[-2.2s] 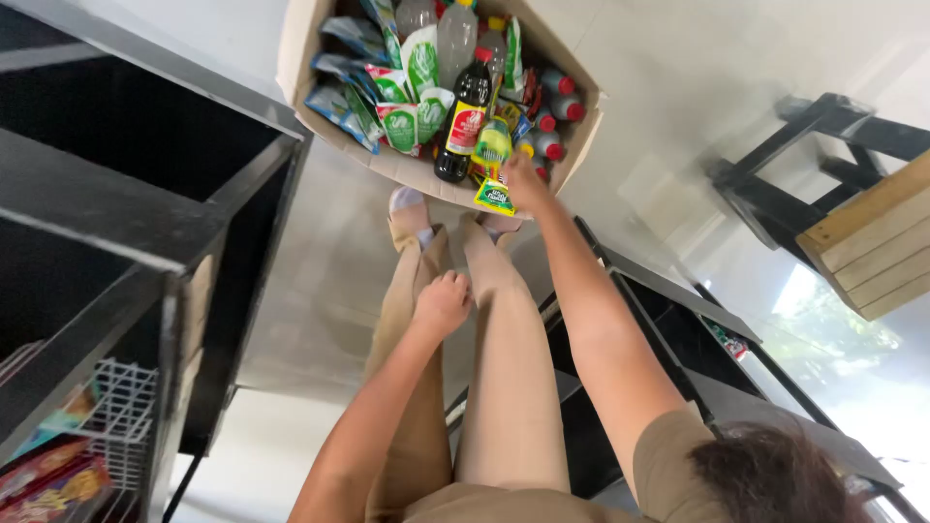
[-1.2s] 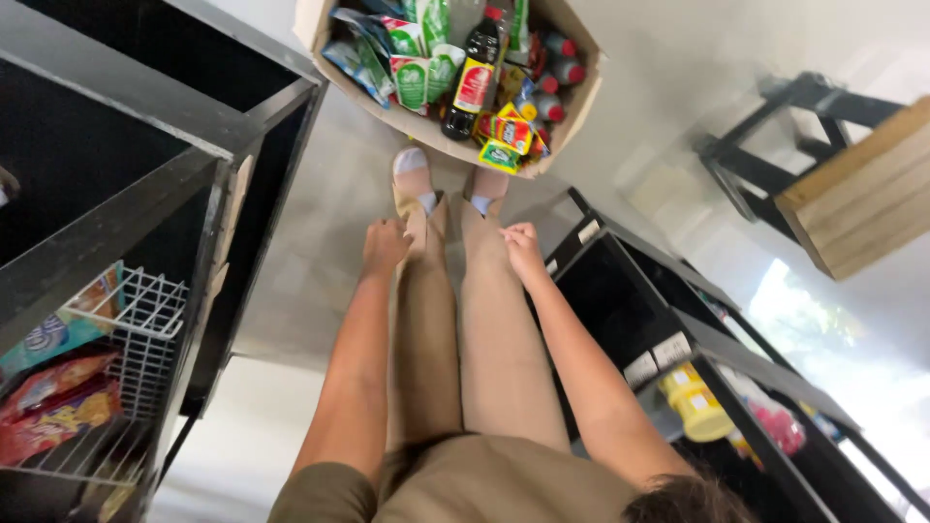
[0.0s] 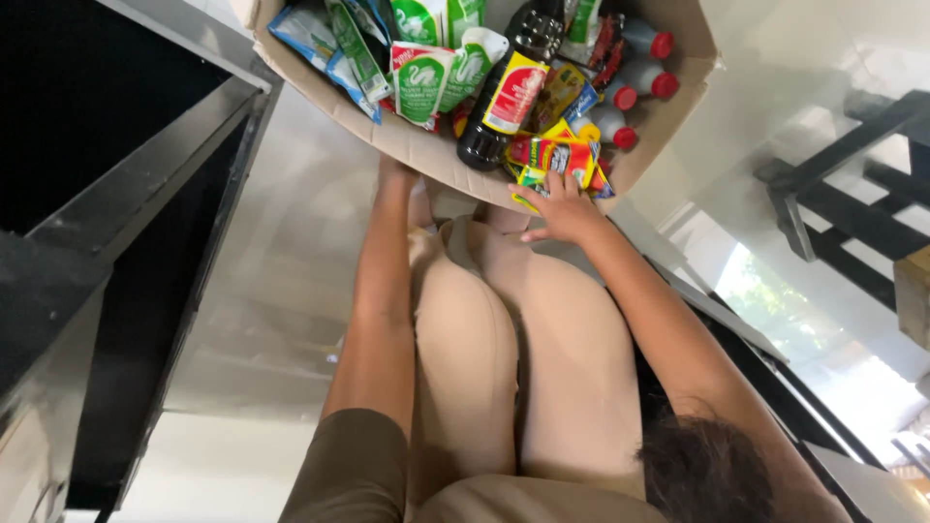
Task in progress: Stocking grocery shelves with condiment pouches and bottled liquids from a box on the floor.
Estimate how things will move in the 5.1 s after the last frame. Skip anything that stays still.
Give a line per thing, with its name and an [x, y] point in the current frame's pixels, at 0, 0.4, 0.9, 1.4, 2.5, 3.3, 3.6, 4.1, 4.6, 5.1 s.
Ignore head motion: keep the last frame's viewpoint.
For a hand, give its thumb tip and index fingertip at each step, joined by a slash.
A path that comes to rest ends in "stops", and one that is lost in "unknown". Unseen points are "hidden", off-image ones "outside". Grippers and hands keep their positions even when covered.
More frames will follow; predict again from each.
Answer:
green Datu Puti pouch: hidden [437, 196] [412, 261] outside outside outside outside outside outside outside
green Datu Puti pouch: [532, 185] [565, 212] outside hidden outside outside outside outside outside outside
left hand: [425, 150]/[409, 134] [443, 212]/[431, 208] [410, 287]/[406, 250] outside/[333, 459] outside outside outside outside outside outside
right hand: [525, 237]/[508, 183] [554, 203]/[549, 181] [505, 261]/[508, 240] [334, 520]/outside outside outside outside outside outside outside

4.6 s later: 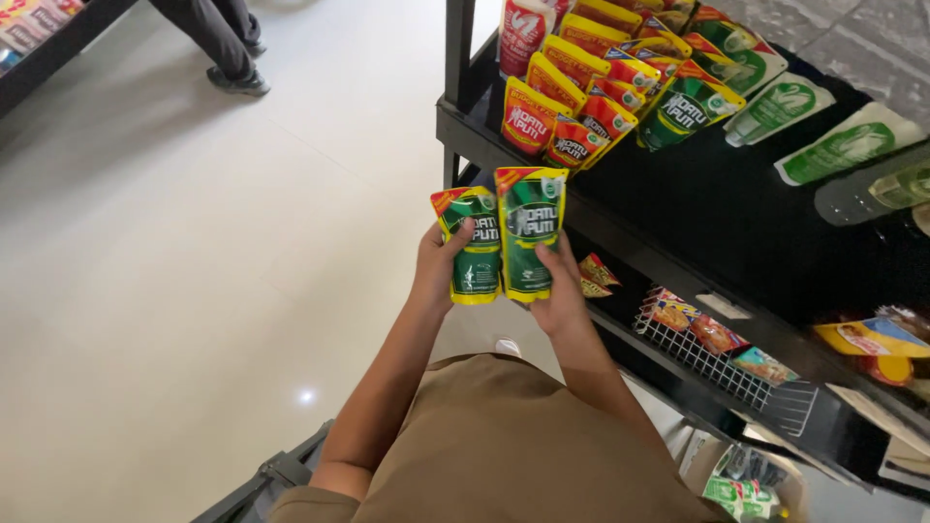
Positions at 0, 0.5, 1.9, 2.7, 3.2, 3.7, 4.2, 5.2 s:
green Datu Puti pouch: [471, 244] [503, 269] [592, 232] [707, 177] [643, 159] [649, 158] [641, 173] hidden
green Datu Puti pouch: [532, 232] [553, 252] [673, 112] [685, 133] [685, 133] [685, 133] [685, 133] hidden
left hand: [468, 221]/[477, 216] [510, 244]/[521, 237] [588, 204]/[595, 182] [638, 183]/[636, 160] [607, 230]/[618, 216] [609, 235]/[623, 219] [598, 335]/[611, 333] outside
right hand: [541, 246]/[540, 218] [548, 270]/[564, 249] [645, 138]/[657, 123] [680, 198]/[697, 186] [618, 183]/[654, 149] [642, 183]/[678, 163] [601, 381]/[598, 360] outside

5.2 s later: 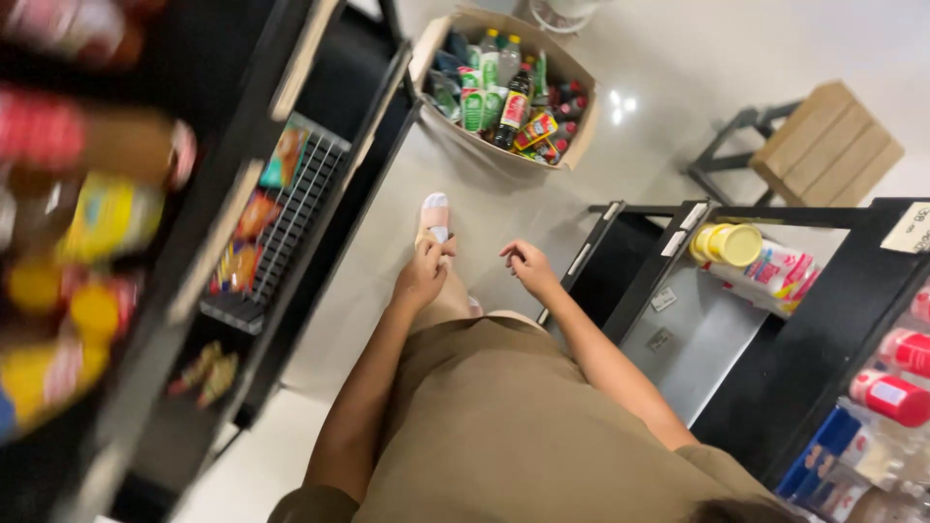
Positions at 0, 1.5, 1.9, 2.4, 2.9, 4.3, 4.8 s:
green Datu Puti pouch: [532, 155] [539, 98] [544, 94] [520, 128] [423, 154] outside outside
left hand: [443, 263]/[447, 250] [504, 168]/[506, 163] [510, 171]/[510, 167] [524, 167]/[512, 124] [415, 156]/[410, 151] outside outside
right hand: [514, 257]/[503, 255] [529, 145]/[532, 109] [537, 129]/[529, 124] [520, 156]/[516, 148] [441, 164]/[430, 145] outside outside

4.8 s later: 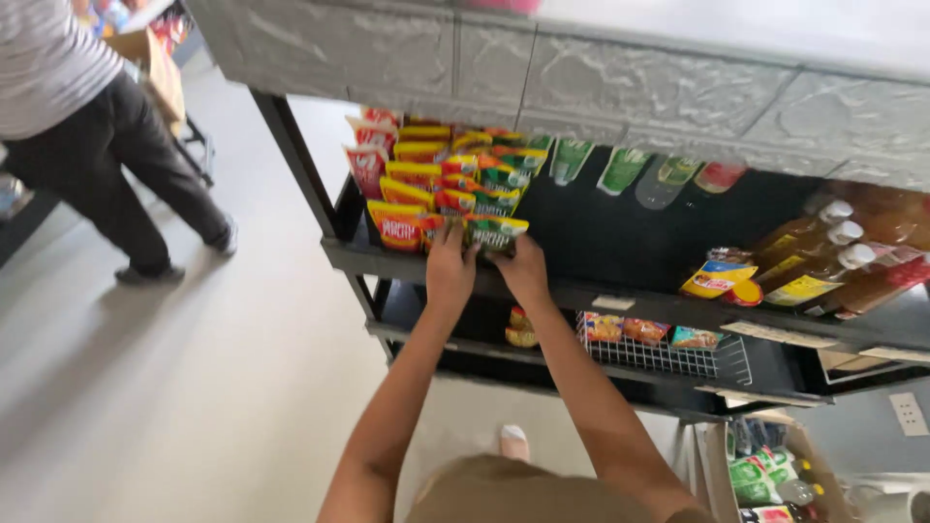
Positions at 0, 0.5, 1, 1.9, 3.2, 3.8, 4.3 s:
green Datu Puti pouch: [496, 235] [485, 227] [483, 227] [396, 189] stops
large red Datu Puti pouch: outside outside outside outside outside outside [907, 490]
left hand: [474, 244]/[458, 220] [469, 271]/[455, 242] [450, 261]/[441, 237] [624, 455]/[636, 431] [863, 522]/[865, 515] [858, 480]/[863, 479] [889, 489]/outside
right hand: [487, 255]/[502, 233] [475, 249]/[493, 232] [476, 250]/[494, 229] [642, 448]/[641, 431] outside outside outside

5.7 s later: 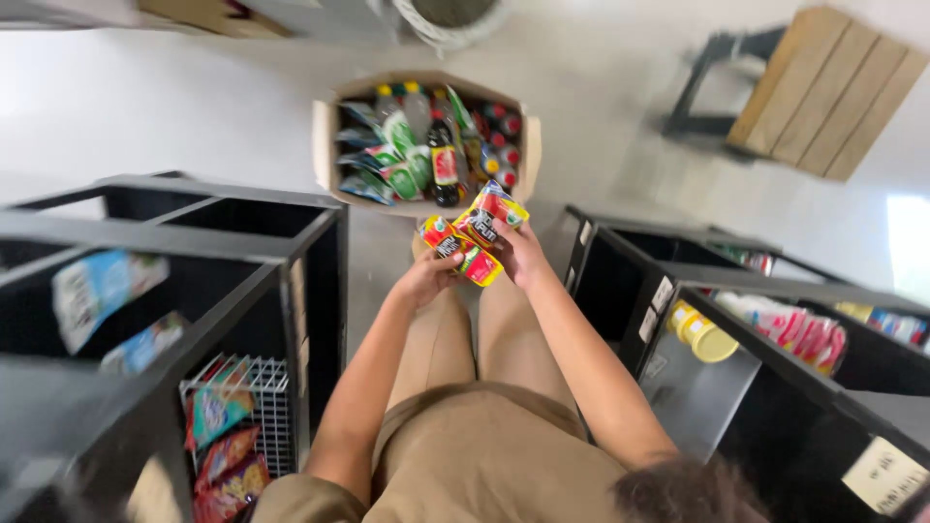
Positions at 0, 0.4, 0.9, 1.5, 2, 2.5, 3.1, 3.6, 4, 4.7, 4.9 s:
small red Datu Puti pouch: [458, 251] [430, 299] [286, 473] outside outside outside outside outside outside outside outside
large red Datu Puti pouch: [490, 216] [465, 243] [334, 411] outside outside outside outside outside outside outside outside
left hand: [460, 255]/[464, 242] [413, 319]/[421, 291] [254, 501]/[262, 472] outside outside outside outside outside outside outside outside
right hand: [497, 220]/[497, 203] [447, 280]/[438, 257] [262, 469]/[259, 452] outside outside outside outside outside outside outside outside

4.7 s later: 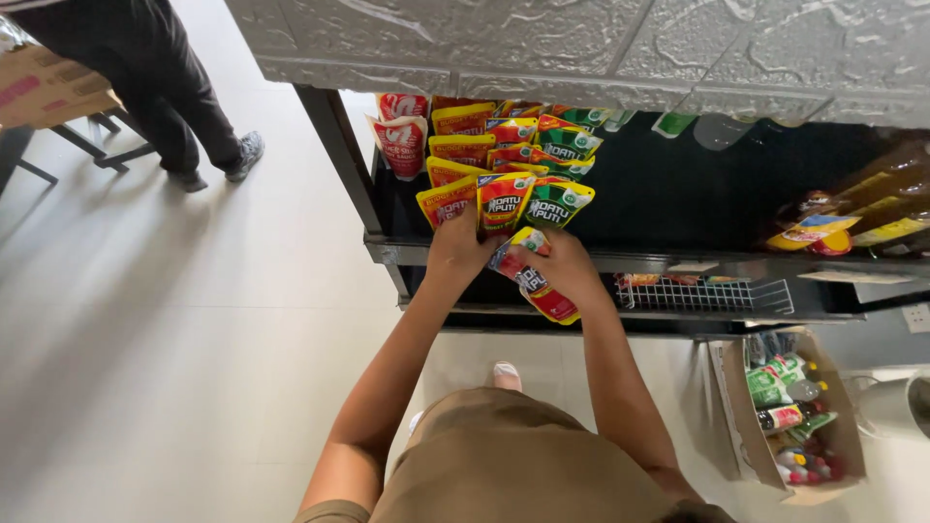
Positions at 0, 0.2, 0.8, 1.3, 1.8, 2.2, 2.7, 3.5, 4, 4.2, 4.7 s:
small red Datu Puti pouch: [503, 200] [508, 210] [504, 214] [497, 212] [490, 216] [490, 216] [490, 216] [490, 216] [490, 216] [490, 216] [503, 204]
large red Datu Puti pouch: [535, 276] [526, 280] [519, 282] [519, 281] [539, 271] [529, 293] [477, 147] [461, 147] [463, 149] [471, 154] [471, 154]
left hand: [504, 238]/[478, 215] [498, 236]/[483, 212] [497, 238]/[485, 221] [498, 228]/[476, 220] [426, 203]/[427, 170] [442, 200]/[458, 171] [453, 229]/[455, 182] [466, 192]/[452, 176] [459, 190]/[430, 155] [448, 206]/[416, 148] [450, 208]/[430, 176]
right hand: [511, 251]/[520, 238] [500, 256]/[507, 238] [502, 258]/[513, 237] [504, 258]/[513, 239] [537, 251]/[536, 248] [537, 275]/[530, 266] [496, 135]/[492, 120] [465, 139]/[475, 131] [476, 146]/[478, 134] [514, 147]/[512, 142] [495, 242]/[491, 223]

